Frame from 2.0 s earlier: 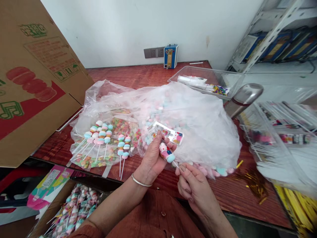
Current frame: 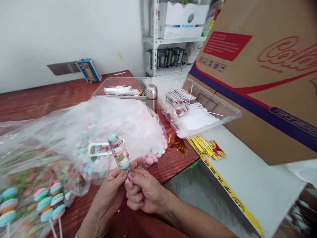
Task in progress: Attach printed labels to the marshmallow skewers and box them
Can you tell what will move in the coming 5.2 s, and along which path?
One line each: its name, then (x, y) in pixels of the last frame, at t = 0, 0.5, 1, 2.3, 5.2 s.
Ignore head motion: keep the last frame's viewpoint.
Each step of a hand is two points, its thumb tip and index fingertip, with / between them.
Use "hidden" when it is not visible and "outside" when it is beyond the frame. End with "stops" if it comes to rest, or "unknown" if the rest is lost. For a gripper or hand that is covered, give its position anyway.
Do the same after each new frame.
marshmallow skewer in printed wrapper: (119, 153) (120, 158) (121, 153) (150, 147) hidden
gold twist tie: (169, 139) (169, 139) hidden (145, 148) hidden
left hand: (130, 170)/(130, 176) (127, 166)/(126, 162) (124, 163)/(125, 159) (141, 154)/(146, 148) (113, 181)/(116, 162)
right hand: (128, 173)/(131, 186) (173, 141)/(171, 141) (170, 135)/(168, 136) (148, 156)/(144, 154) unknown

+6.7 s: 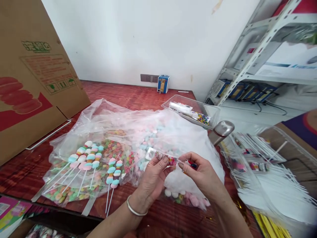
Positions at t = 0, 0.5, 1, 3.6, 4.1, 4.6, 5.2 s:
pastel marshmallow skewer with blue end: (91, 158) (91, 158) (91, 158) hidden hidden (157, 178) (160, 170)
clear printed label sleeve: (168, 160) (169, 162) (167, 162) (131, 161) (139, 158) (146, 158) (149, 156)
left hand: (168, 158)/(166, 156) (167, 158)/(167, 160) (160, 157)/(160, 160) (132, 154)/(131, 154) (141, 150)/(141, 149) (147, 150)/(149, 151) (149, 146)/(155, 150)
right hand: (178, 162)/(179, 163) (180, 162)/(184, 176) (180, 173)/(176, 165) unknown

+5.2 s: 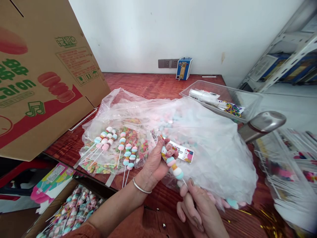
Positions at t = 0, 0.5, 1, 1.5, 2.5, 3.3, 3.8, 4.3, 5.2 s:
pastel marshmallow skewer with blue end: (171, 162) (172, 161) (175, 164) (178, 161) (174, 149) (189, 148) (196, 159) (190, 165) (207, 184)
clear printed label sleeve: (161, 145) (164, 145) (166, 147) (169, 147) (175, 150) (189, 148) (196, 157) (190, 165) (209, 184)
left hand: (162, 136)/(169, 141) (164, 134)/(169, 140) (168, 138)/(172, 144) (171, 139)/(178, 148) (189, 153)/(188, 155) (197, 168)/(197, 171) (201, 180)/(205, 184) (195, 187)/(193, 183) (191, 187)/(191, 191)
right hand: (191, 179)/(179, 194) (184, 183)/(181, 174) (188, 188)/(184, 180) (191, 180)/(183, 191) (187, 177)/(181, 180) (192, 177)/(187, 185) (204, 180)/(196, 188) (238, 223)/(228, 212) (234, 226)/(228, 224)

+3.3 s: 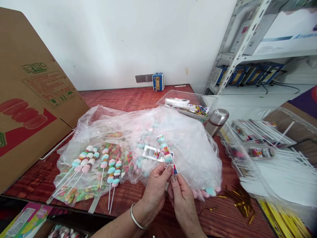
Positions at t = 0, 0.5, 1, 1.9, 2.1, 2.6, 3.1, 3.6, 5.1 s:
pastel marshmallow skewer with blue end: (165, 151) (172, 158) (166, 165) (184, 179) (189, 184) (198, 184) (194, 170) (193, 170) (157, 178)
clear printed label sleeve: (165, 151) (171, 157) (166, 165) (185, 179) (191, 185) (201, 184) (195, 169) (195, 169) (156, 176)
gold twist tie: hidden hidden hidden hidden (226, 207) (188, 190) (183, 184) (182, 184) hidden
left hand: (173, 166)/(174, 170) (176, 176)/(181, 180) (172, 184)/(171, 181) (170, 186)/(171, 190) (170, 184)/(174, 190) (181, 191)/(188, 183) (186, 181)/(184, 181) (180, 182)/(184, 184) (131, 204)/(158, 193)
right hand: (172, 177)/(169, 186) (179, 176)/(176, 186) (213, 207)/(206, 200) (216, 213)/(211, 214) (226, 215)/(221, 215) (188, 189)/(184, 193) (188, 184)/(190, 178) (186, 186)/(183, 191) (161, 188)/(164, 192)

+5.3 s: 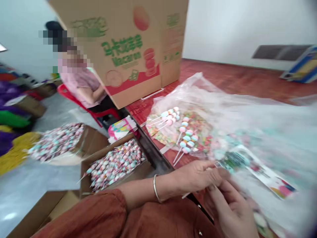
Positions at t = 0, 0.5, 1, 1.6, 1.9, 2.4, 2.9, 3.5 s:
clear printed label sleeve: (265, 173) (265, 173) (247, 162) (283, 171) (292, 169) (307, 187) (281, 172) (277, 175)
right hand: (207, 181)/(202, 180) (246, 181)/(240, 177) (272, 171)/(263, 173) (315, 184)/(304, 186) outside outside/(315, 191) outside/(311, 215) outside

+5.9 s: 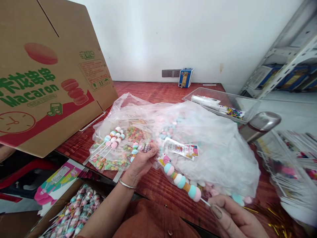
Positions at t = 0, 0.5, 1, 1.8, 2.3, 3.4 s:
clear printed label sleeve: (155, 153) (159, 155) (167, 155) (172, 157) (177, 157) (178, 156)
left hand: (157, 149)/(155, 152) (161, 151)/(160, 154) (170, 147)/(170, 148) (170, 143)/(176, 148) (180, 145)/(183, 150) (183, 149)/(182, 149)

